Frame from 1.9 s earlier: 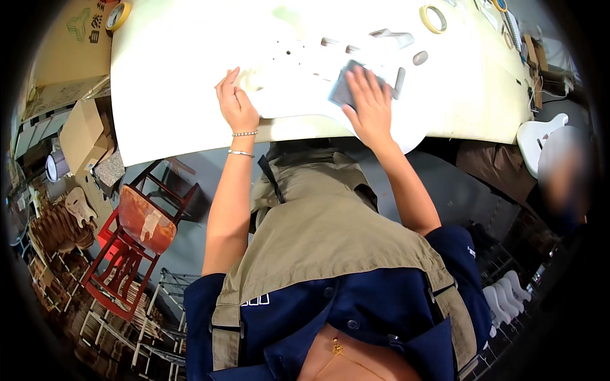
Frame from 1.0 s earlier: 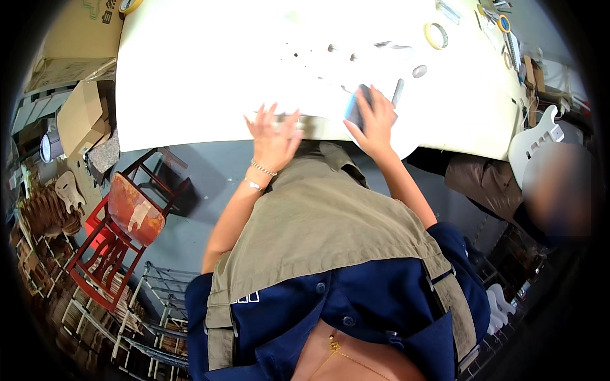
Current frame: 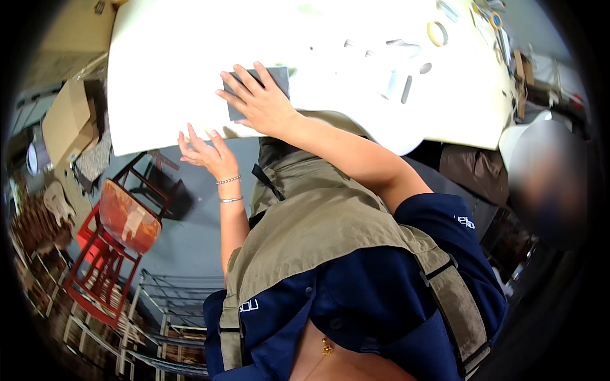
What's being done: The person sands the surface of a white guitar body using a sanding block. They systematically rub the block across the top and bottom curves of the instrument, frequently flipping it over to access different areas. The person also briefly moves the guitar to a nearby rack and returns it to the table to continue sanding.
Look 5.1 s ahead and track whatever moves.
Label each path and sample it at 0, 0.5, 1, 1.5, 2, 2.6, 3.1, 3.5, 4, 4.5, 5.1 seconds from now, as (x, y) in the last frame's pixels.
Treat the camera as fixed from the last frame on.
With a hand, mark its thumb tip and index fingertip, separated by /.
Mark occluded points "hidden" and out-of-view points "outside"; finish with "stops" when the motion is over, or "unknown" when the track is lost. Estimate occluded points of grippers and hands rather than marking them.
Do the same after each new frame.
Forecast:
white guitar body: (348, 78) (353, 78) (349, 75) (405, 62) (540, 162) (540, 161) (543, 163) (541, 157) (531, 150) (534, 152) (538, 168)
blue and gray sanding block: (257, 93) (357, 119) (388, 126) (424, 121) (547, 158) (533, 144) (534, 143) (545, 139) (551, 148) (566, 180) (552, 159)
left hand: (215, 131)/(189, 124) (244, 88)/(224, 77) (239, 74)/(211, 73) (298, 13)/(271, 9) (542, 165)/(565, 141) (538, 166)/(564, 136) (542, 165)/(569, 134) (538, 153)/(566, 123) (526, 159)/(553, 113) (530, 162)/(556, 119) (501, 187)/(556, 165)
right hand: (246, 120)/(228, 88) (323, 127)/(342, 94) (356, 133)/(373, 100) (415, 116)/(442, 106) (540, 158)/(557, 142) (519, 152)/(554, 136) (519, 138)/(532, 117) (541, 138)/(550, 116) (552, 145)/(558, 128) (554, 159)/(569, 146) (537, 150)/(562, 149)

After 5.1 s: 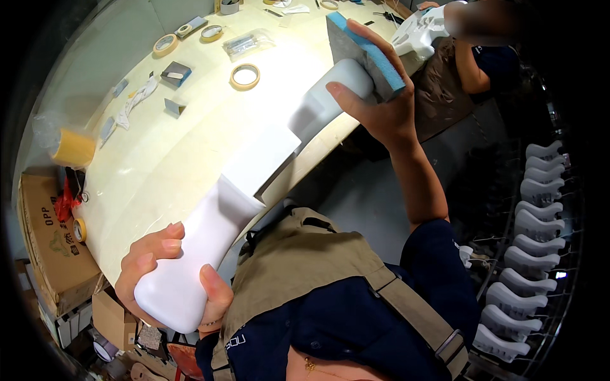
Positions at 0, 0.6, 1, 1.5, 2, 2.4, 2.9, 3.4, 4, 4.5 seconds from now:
white guitar body: (262, 167) (275, 153) (289, 135) (371, 100) (376, 95) (375, 89) (343, 100) (190, 181) (164, 215) (170, 215)
blue and gray sanding block: (362, 57) (361, 58) (370, 68) (398, 83) (378, 82) (434, 64) (387, 37) (258, 109) (210, 159) (202, 166)
left hand: (211, 265)/(141, 251) (220, 262)/(153, 251) (242, 242)/(164, 212) (316, 196)/(313, 132) (325, 170)/(321, 109) (347, 188)/(353, 122) (312, 222)/(295, 154) (128, 315)/(95, 281) (191, 217)/(149, 208) (184, 234)/(141, 234)
right hand: (333, 85)/(353, 25) (355, 57)/(345, 35) (354, 81)/(365, 40) (367, 94)/(365, 73) (350, 83)/(350, 68) (404, 63)/(405, 46) (391, 43)/(385, 17) (258, 118)/(250, 90) (203, 203)/(179, 152) (188, 212)/(166, 156)

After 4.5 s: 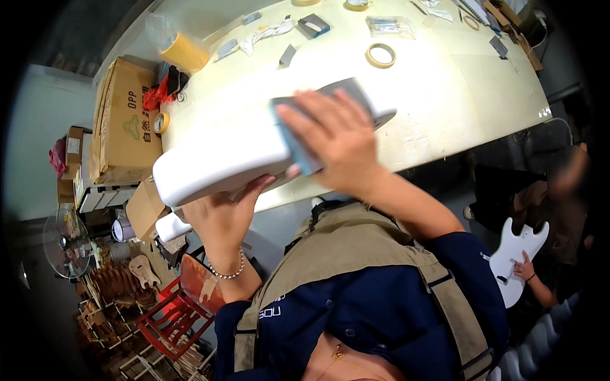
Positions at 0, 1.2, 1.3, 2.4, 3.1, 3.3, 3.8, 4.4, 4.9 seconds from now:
white guitar body: (267, 152) (233, 191) (236, 191) (276, 130) (343, 104) (361, 96) (407, 93) (408, 106) (308, 116)
blue and gray sanding block: (322, 124) (260, 152) (260, 152) (333, 140) (417, 59) (442, 18) (459, 62) (508, 56) (376, 107)
left hand: (270, 175)/(227, 155) (153, 245)/(160, 230) (153, 246)/(161, 231) (205, 216)/(178, 196) (266, 162)/(241, 136) (290, 151)/(267, 122) (345, 136)/(330, 97) (328, 162)/(312, 125) (219, 203)/(195, 178)
right hand: (287, 158)/(291, 98) (256, 184)/(248, 134) (235, 202)/(222, 147) (353, 108)/(333, 106) (456, 32)/(408, 12) (427, 43)/outside (445, 86)/(431, 48) (493, 66)/(485, 33) (365, 101)/(356, 70)

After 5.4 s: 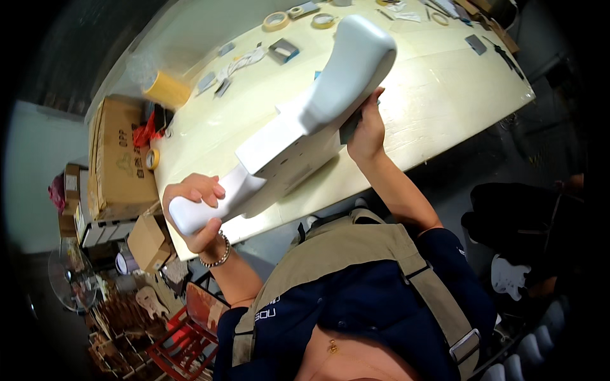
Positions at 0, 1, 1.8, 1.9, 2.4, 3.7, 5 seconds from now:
white guitar body: (291, 152) (231, 176) (310, 180) (309, 180) (313, 181) (307, 181) (303, 181)
blue and gray sanding block: (350, 124) (324, 160) (305, 125) (309, 124) (247, 172) (253, 180) (289, 197)
left hand: (218, 221)/(193, 193) (187, 269)/(166, 239) (289, 243)/(283, 232) (291, 241)/(287, 229) (301, 241)/(300, 230) (302, 242)/(301, 230) (301, 239)/(294, 229)
right hand: (378, 86)/(346, 71) (340, 125)/(321, 127) (302, 130)/(290, 111) (302, 144)/(288, 128) (238, 190)/(227, 168) (260, 204)/(237, 188) (293, 219)/(269, 197)

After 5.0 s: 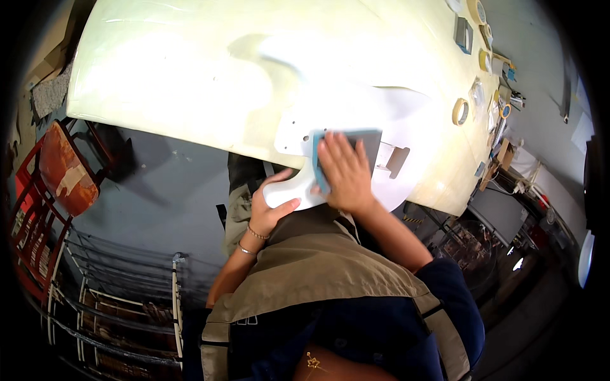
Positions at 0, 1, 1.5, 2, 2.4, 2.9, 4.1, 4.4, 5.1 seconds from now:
white guitar body: (355, 143) (354, 146) (353, 147) (346, 140) (336, 147) (333, 150) (348, 155) (344, 153) (343, 151)
blue and gray sanding block: (346, 160) (356, 151) (319, 149) (424, 122) (446, 140) (453, 172) (453, 188) (439, 204) (440, 205)
left hand: (296, 200)/(282, 170) (205, 153)/(199, 162) (246, 172)/(271, 180) (258, 174)/(268, 173) (246, 184)/(255, 180) (239, 201)/(249, 191) (251, 204)/(261, 194) (242, 203)/(255, 192) (241, 203)/(252, 192)
right hand: (311, 175)/(321, 133) (311, 168)/(339, 120) (270, 185)/(277, 122) (403, 101)/(432, 91) (426, 126)/(455, 110) (434, 166)/(462, 145) (426, 190)/(455, 168) (417, 197)/(448, 180) (420, 197)/(447, 180)

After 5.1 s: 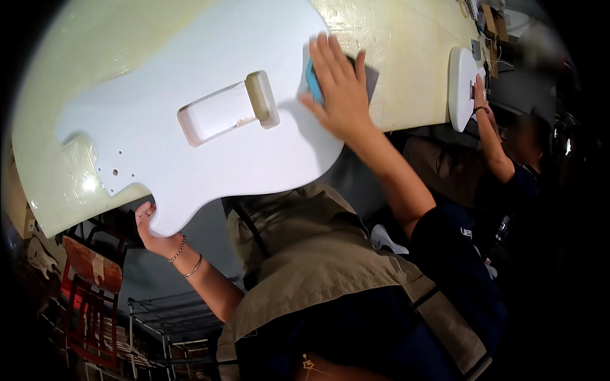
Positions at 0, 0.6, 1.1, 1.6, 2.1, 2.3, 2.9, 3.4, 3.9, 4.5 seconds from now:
white guitar body: (214, 114) (208, 111) (203, 105) (202, 106) (199, 107) (199, 107) (203, 106) (201, 108) (202, 115) (201, 118)
blue and gray sanding block: (341, 80) (330, 112) (318, 139) (337, 126) (308, 187) (330, 166) (330, 162) (290, 142) (328, 54) (178, 131)
left hand: (140, 218)/(146, 205) (138, 215)/(143, 203) (139, 205)/(146, 194) (138, 201)/(146, 187) (135, 199)/(141, 181) (132, 201)/(140, 184) (134, 203)/(141, 186) (138, 206)/(148, 192) (145, 206)/(153, 189) (146, 204)/(152, 186)
right hand: (298, 92)/(313, 43) (289, 137)/(303, 79) (280, 141)/(304, 100) (279, 115)/(314, 83) (263, 176)/(304, 145) (291, 150)/(333, 127) (289, 141)/(332, 117) (246, 138)/(281, 95) (289, 47)/(319, 12) (146, 157)/(140, 99)

